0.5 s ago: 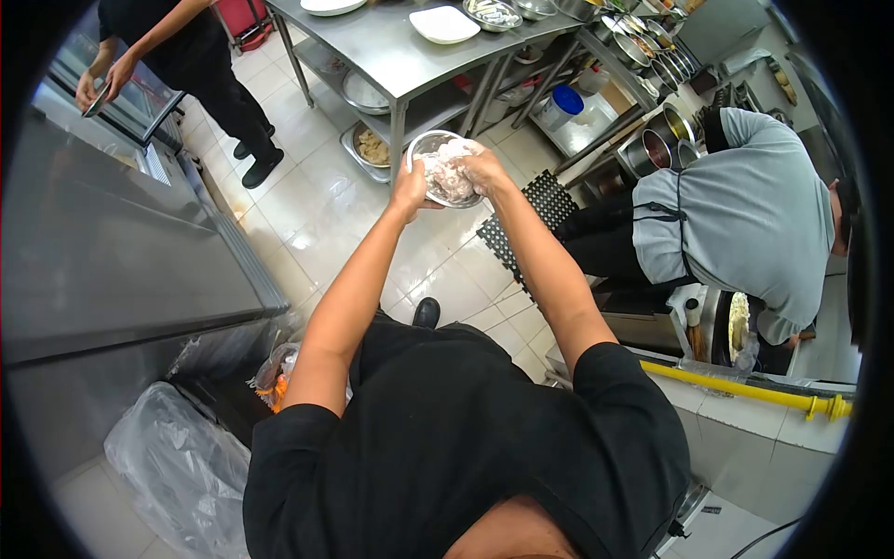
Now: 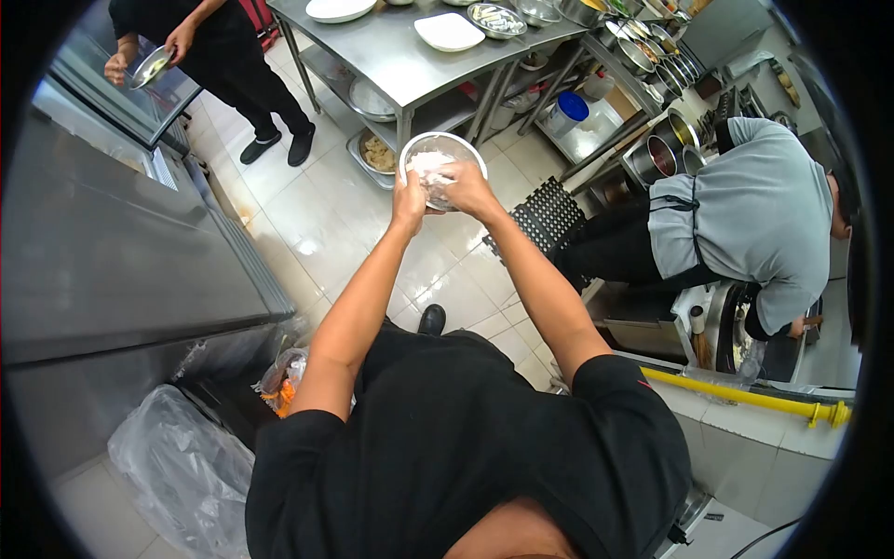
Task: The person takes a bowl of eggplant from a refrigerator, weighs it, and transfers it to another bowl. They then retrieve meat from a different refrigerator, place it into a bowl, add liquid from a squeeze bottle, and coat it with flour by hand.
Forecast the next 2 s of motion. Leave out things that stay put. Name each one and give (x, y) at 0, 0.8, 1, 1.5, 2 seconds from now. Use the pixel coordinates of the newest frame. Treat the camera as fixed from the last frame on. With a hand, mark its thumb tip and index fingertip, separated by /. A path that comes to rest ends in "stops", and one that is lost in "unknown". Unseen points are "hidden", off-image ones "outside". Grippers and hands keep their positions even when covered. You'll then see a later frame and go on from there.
steel bowl of floured meat: (443, 170) (453, 176) (456, 181) stops
flour-coated meat: (434, 173) (446, 178) (452, 184) stops
left hand: (413, 167)/(415, 159) (434, 168)/(423, 152) (436, 169)/(425, 157) (442, 163)/(446, 161) (434, 172)/(435, 158)
right hand: (440, 185)/(436, 171) (435, 184)/(445, 172) (436, 189)/(433, 182) (452, 175)/(450, 168) (448, 161)/(449, 164)

